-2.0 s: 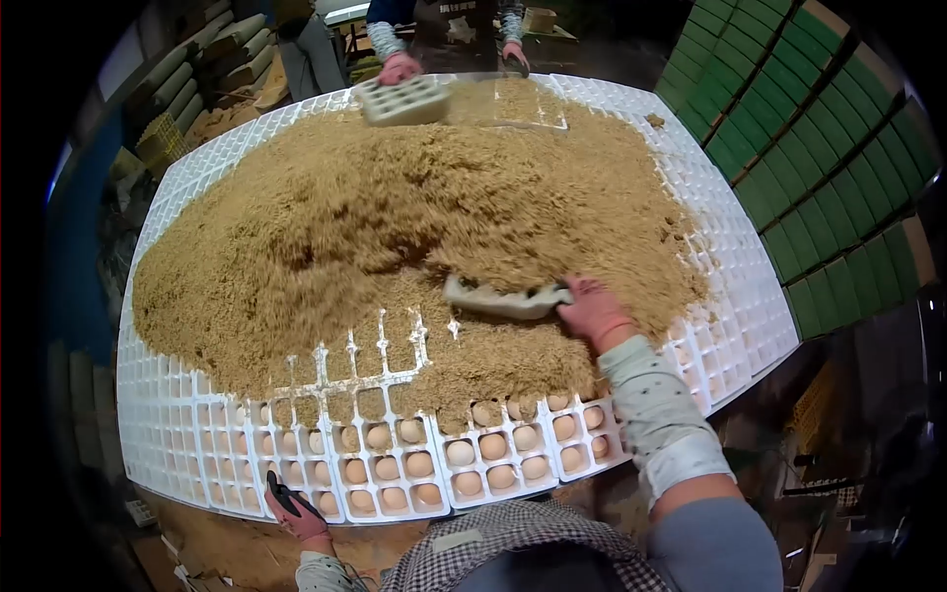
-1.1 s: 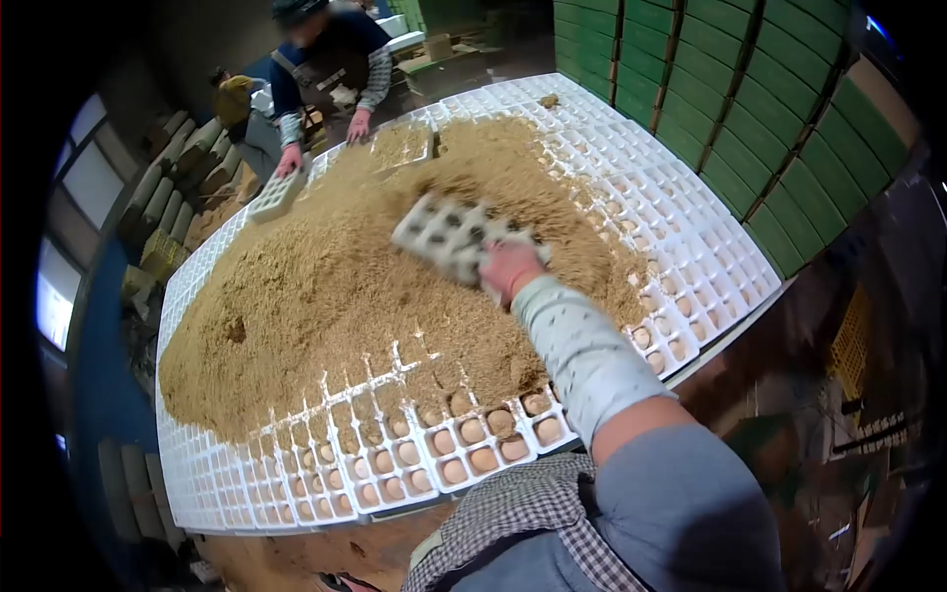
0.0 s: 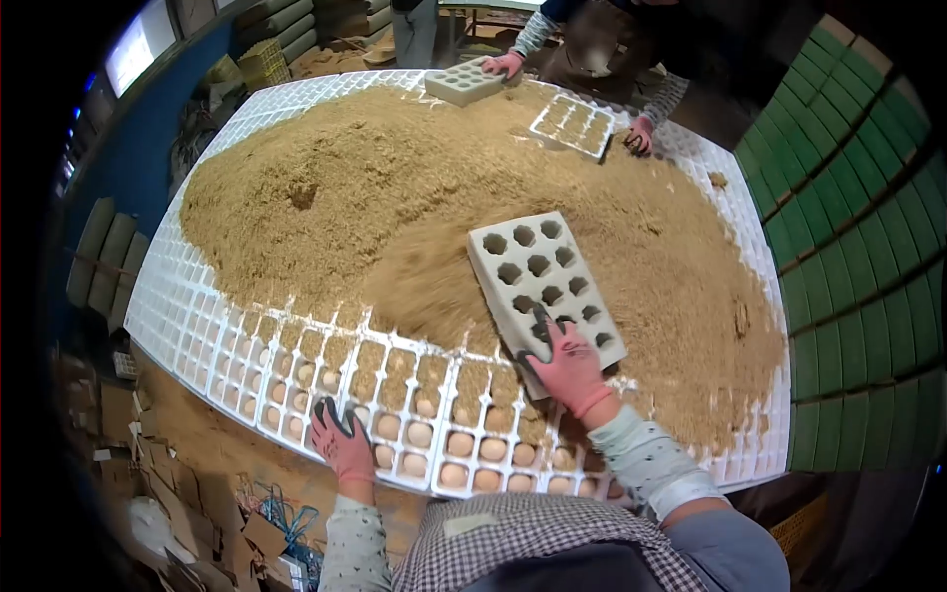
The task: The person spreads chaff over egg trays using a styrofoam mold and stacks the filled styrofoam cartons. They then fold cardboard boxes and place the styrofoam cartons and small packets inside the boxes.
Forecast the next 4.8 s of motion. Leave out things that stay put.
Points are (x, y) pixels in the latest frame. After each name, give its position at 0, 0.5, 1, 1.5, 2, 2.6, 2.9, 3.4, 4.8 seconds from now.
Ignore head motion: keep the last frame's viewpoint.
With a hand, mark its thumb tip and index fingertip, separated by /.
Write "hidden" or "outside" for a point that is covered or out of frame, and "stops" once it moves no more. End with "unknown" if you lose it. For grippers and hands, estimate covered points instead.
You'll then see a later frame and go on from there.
white foam egg mold with holes: (545, 296) (550, 181) (402, 185) (607, 249) (545, 188) (659, 202) (607, 213) (728, 314) (750, 211)
left hand: (353, 420)/(327, 403) (354, 417)/(323, 398) (353, 416)/(327, 399) (349, 428)/(338, 408) (353, 416)/(335, 404) (348, 424)/(325, 409) (343, 418)/(322, 406) (349, 419)/(328, 405) (506, 487)/(476, 499)
right hand: (531, 359)/(550, 319) (574, 236)/(590, 195) (373, 237)/(373, 214) (610, 287)/(615, 270) (493, 215)/(512, 203) (644, 214)/(655, 216) (582, 245)/(583, 243) (708, 320)/(719, 318) (744, 233)/(755, 215)

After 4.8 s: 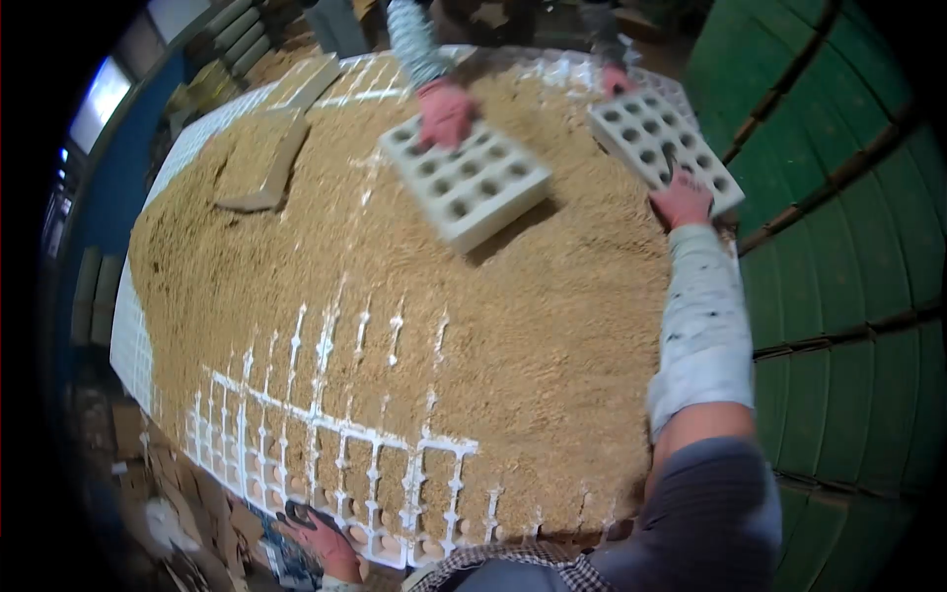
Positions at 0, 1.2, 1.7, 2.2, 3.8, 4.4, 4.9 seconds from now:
white foam egg mold with holes: (661, 151) (532, 461) (261, 344) (142, 360) hidden (684, 361) (540, 160)
left hand: (304, 510)/(282, 513) (232, 499)/(211, 481) (155, 385)/(141, 371) (159, 420)/(149, 414) unknown
right hand: (651, 190)/(673, 157) (502, 514)/(545, 487) (260, 406)/(278, 360) (156, 388)/(148, 372) unknown

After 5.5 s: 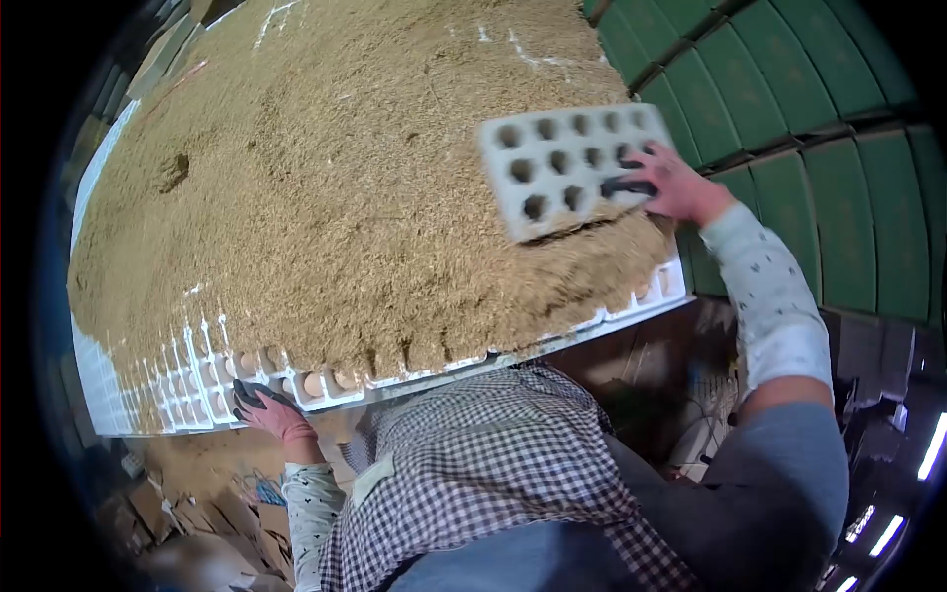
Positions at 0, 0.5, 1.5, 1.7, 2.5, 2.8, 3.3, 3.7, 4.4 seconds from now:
white foam egg mold with holes: (577, 167) (376, 218) (496, 246) (627, 220) (248, 89) (154, 115) (144, 246) (367, 241) (117, 349)
left hand: (258, 384)/(237, 386) (235, 448)/(217, 434) (233, 465)/(222, 457) (211, 466)/(202, 459) (146, 408)/(139, 411) (144, 400)/(137, 401) (148, 408)/(141, 410) (153, 403)/(146, 407) (167, 487)/(160, 482)
right hand: (640, 206)/(615, 180) (390, 291)/(392, 245) (542, 299)/(571, 252) (589, 248)/(624, 231) (231, 127)/(260, 92) (153, 144)/(164, 119) (166, 252)/(160, 238) (385, 341)/(399, 302) (141, 390)/(130, 365)

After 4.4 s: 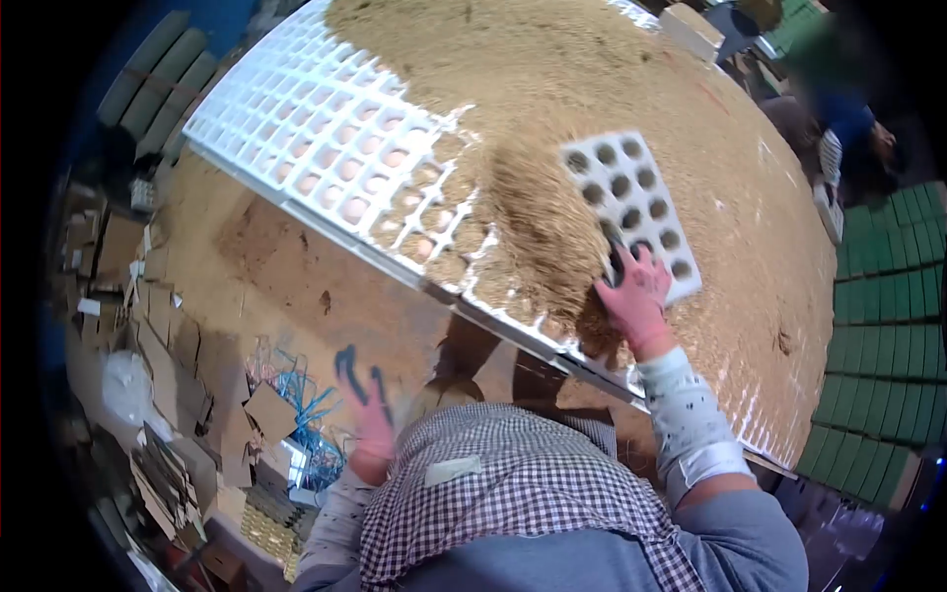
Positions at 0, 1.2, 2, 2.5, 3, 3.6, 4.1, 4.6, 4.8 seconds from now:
white foam egg mold with holes: (630, 212) (813, 365) (796, 268) (719, 216) (694, 103) (614, 106) (769, 436) (589, 217) (449, 89)
left hand: (374, 373)/(351, 350) (404, 246)/(382, 243) (407, 242)/(359, 254) (388, 234)/(352, 235) (417, 227)/(379, 214) (418, 227)/(381, 220) (397, 266)/(370, 248) (265, 426)/(246, 415) (255, 451)/(245, 446)
right hand: (598, 281)/(618, 244) (790, 373)/(797, 379) (788, 266)/(789, 270) (720, 273)/(726, 261) (676, 125)/(690, 112) (658, 163)/(637, 141) (749, 434)/(767, 434) (534, 234)/(563, 212) (398, 132)/(427, 111)

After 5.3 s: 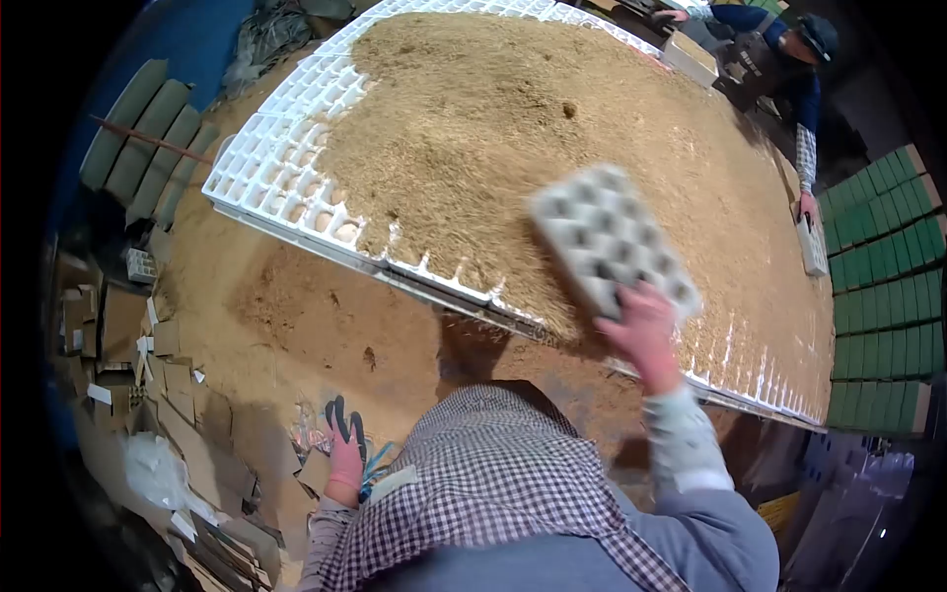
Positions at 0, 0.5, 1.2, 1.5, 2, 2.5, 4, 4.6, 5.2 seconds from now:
white foam egg mold with holes: (613, 249) (699, 226) (453, 38) (522, 104) (538, 184) (229, 84) (306, 102) (350, 20) (277, 95)
left hand: (355, 428)/(346, 406) (284, 397)/(271, 385) (253, 181)/(246, 167) (254, 179)/(243, 165) (251, 190)/(239, 169) (170, 295)/(166, 281) (222, 174)/(211, 166) (220, 169)/(212, 158) (180, 212)/(179, 204)
right hand: (604, 324)/(622, 293) (663, 231)/(682, 230) (468, 81)/(466, 75) (552, 168)/(539, 151) (484, 223)/(514, 207) (218, 140)/(220, 123) (332, 117)/(322, 102) (358, 43)/(358, 30) (264, 145)/(277, 119)

